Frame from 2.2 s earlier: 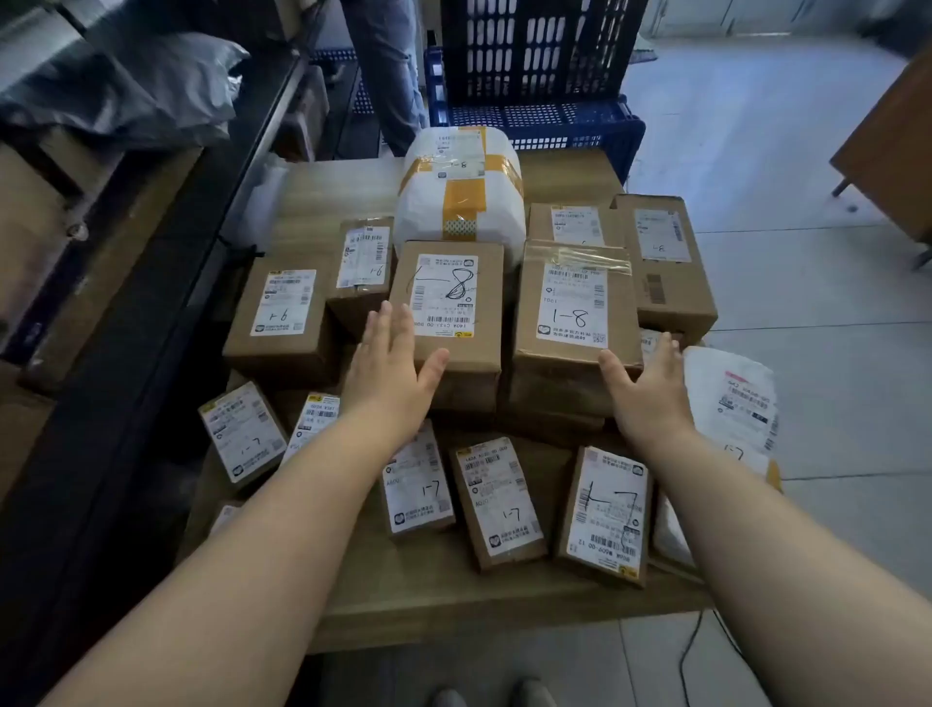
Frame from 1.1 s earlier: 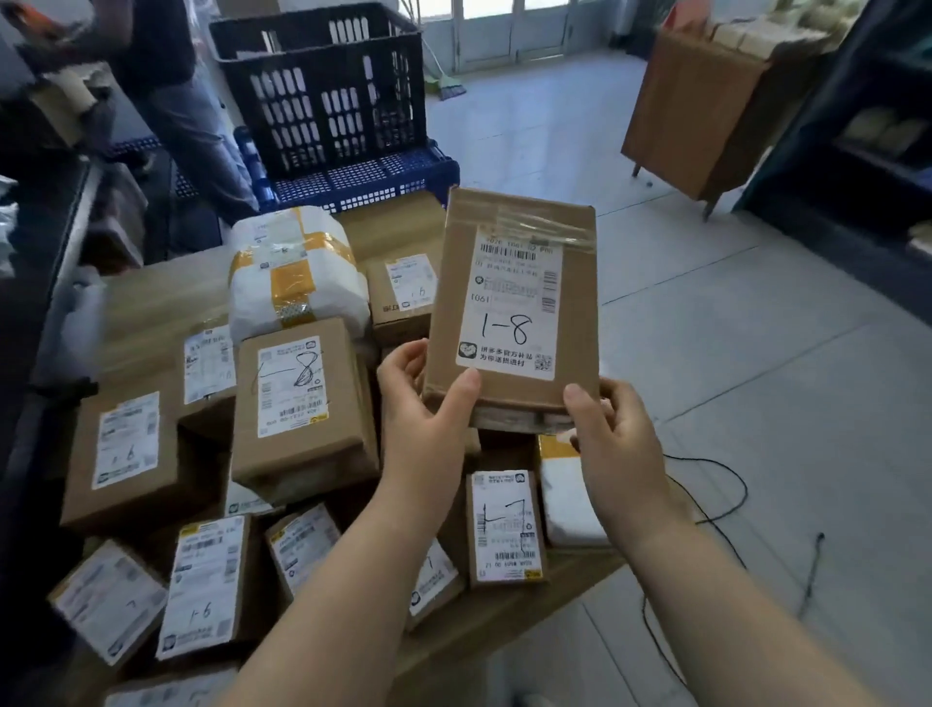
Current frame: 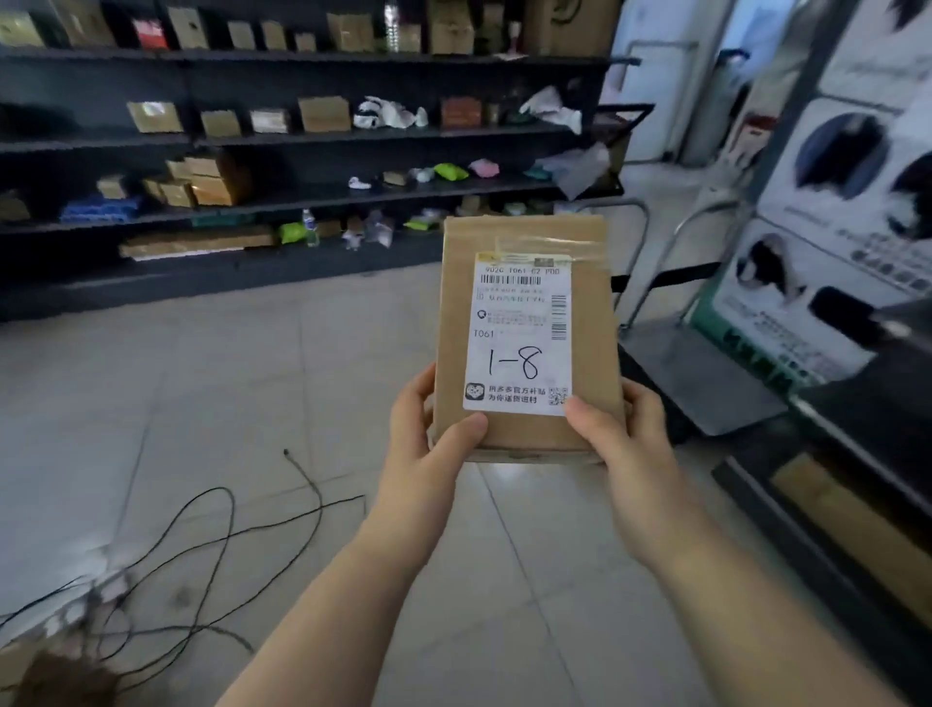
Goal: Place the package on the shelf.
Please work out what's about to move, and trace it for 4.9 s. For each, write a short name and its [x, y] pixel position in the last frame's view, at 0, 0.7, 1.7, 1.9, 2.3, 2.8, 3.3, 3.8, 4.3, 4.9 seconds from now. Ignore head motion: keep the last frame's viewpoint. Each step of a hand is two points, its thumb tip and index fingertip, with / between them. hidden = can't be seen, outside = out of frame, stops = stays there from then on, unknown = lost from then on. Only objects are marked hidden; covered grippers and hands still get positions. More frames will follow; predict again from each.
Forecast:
taped cardboard box marked 1-8: [524, 335] outside outside outside [890, 363] [871, 373] [891, 363] [893, 363] [900, 349] [900, 349]
left hand: [486, 422]/[454, 359] [866, 345]/[869, 314] [917, 377]/[928, 364] [901, 385]/[911, 375] [835, 388]/[847, 380] [834, 384]/[834, 380] [837, 406]/[848, 399] [853, 395]/[871, 381] [841, 393]/[852, 388] outside
right hand: [568, 396]/[601, 369] outside outside outside [871, 406]/[878, 409] [853, 401]/[867, 410] [854, 400]/[876, 405] [864, 401]/[889, 393] [860, 389]/[884, 390] outside

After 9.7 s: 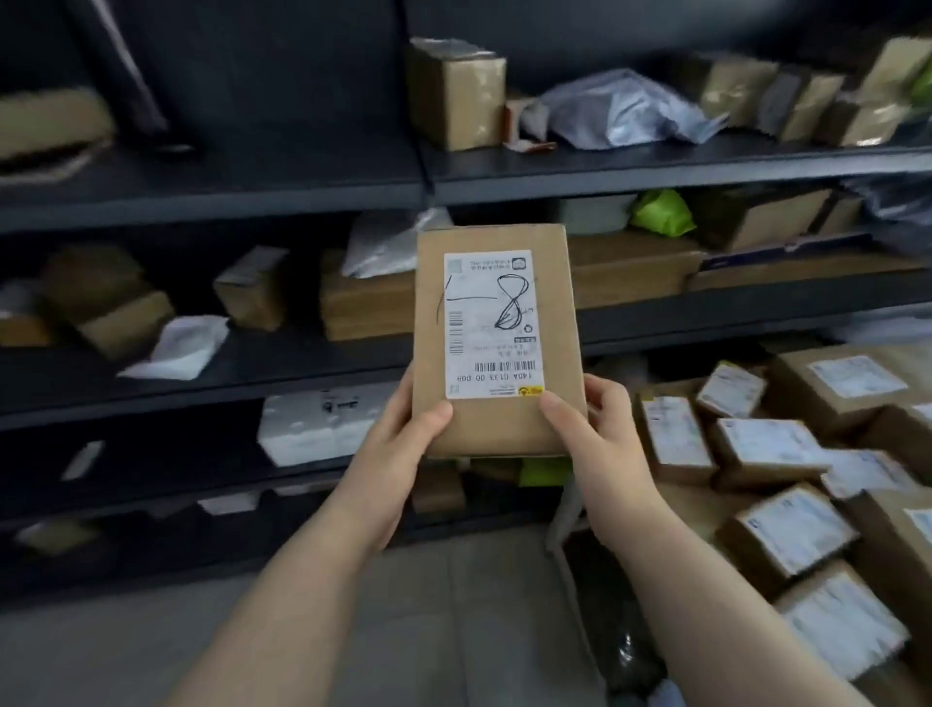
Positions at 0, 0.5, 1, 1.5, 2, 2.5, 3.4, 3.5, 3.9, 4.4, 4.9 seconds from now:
cardboard box with scribbled 1-8: [495, 335] outside outside outside hidden outside outside outside outside outside outside
left hand: [454, 402]/[442, 352] outside unknown
right hand: [544, 391]/[570, 371] outside outside outside outside outside outside outside outside outside outside

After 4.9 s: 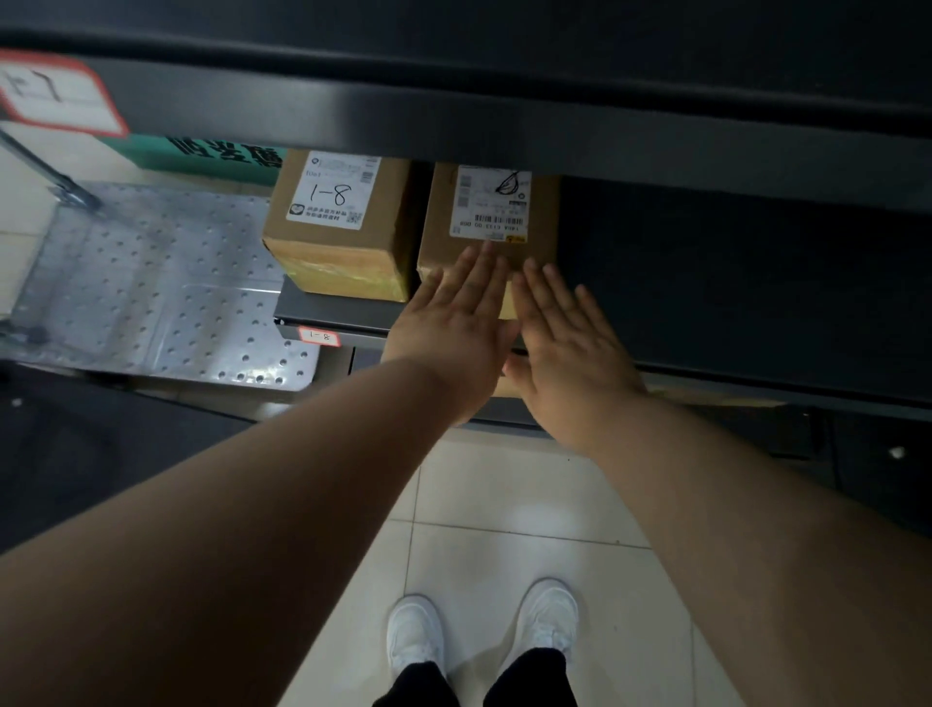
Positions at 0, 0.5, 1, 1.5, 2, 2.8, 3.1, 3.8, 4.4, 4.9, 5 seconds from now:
left hand: [518, 313]/[502, 245] [542, 405]/[554, 265] unknown
right hand: [498, 342]/[521, 265] [665, 467]/[713, 318] unknown

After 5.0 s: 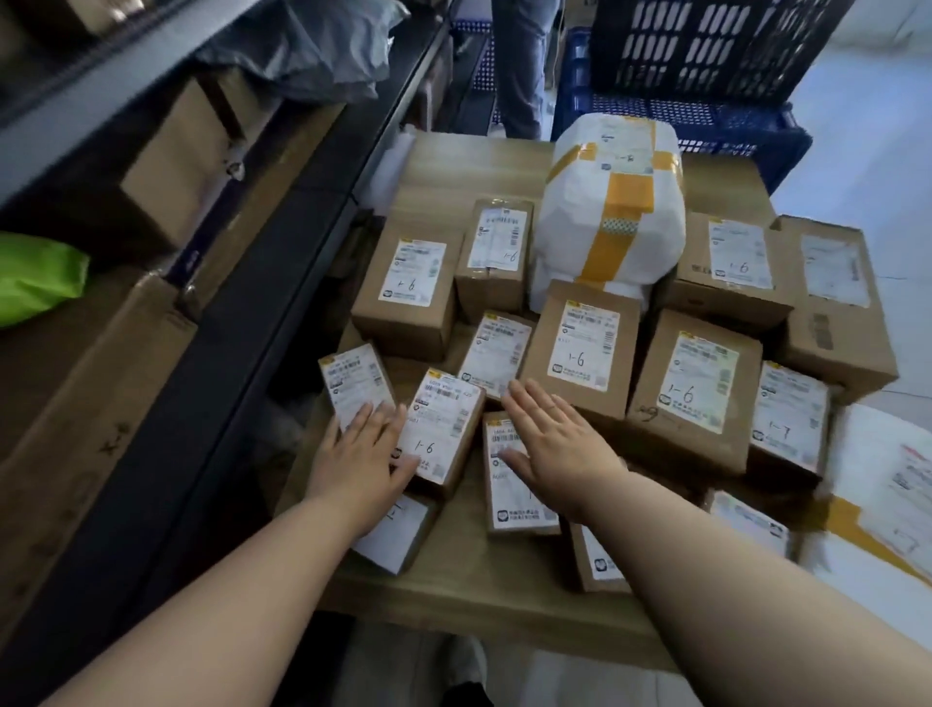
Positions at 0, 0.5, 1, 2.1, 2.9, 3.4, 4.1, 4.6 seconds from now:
small cardboard box marked 1-6: [440, 430] [446, 420] [471, 372] outside hidden hidden hidden hidden
left hand: [415, 445]/[397, 393] [434, 439]/[396, 402] [442, 434]/[419, 372] outside unknown
right hand: [497, 439]/[502, 381] [442, 453]/[454, 411] [463, 439]/[516, 355] outside unknown

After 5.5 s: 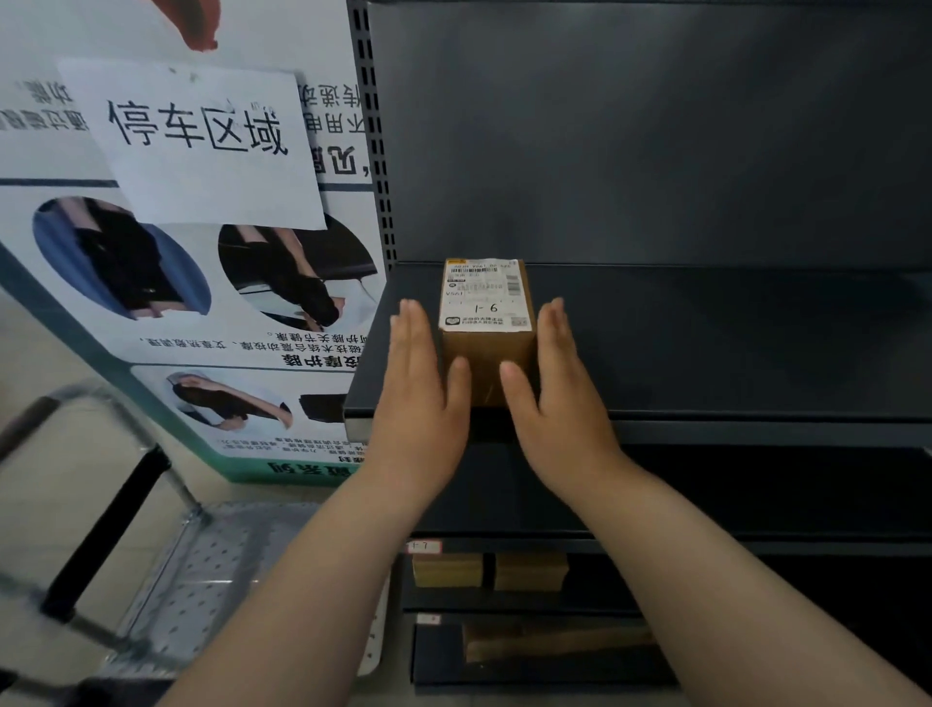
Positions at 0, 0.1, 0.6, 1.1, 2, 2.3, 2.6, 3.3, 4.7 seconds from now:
small cardboard box marked 1-6: [486, 318] [485, 312] [472, 271] [473, 258] hidden hidden hidden hidden hidden
left hand: [459, 356]/[411, 295] [468, 378]/[440, 304] [458, 344]/[453, 275] [531, 328]/[529, 263] unknown
right hand: [502, 360]/[544, 295] [492, 394]/[522, 314] [475, 340]/[493, 281] [547, 319]/[572, 255] unknown

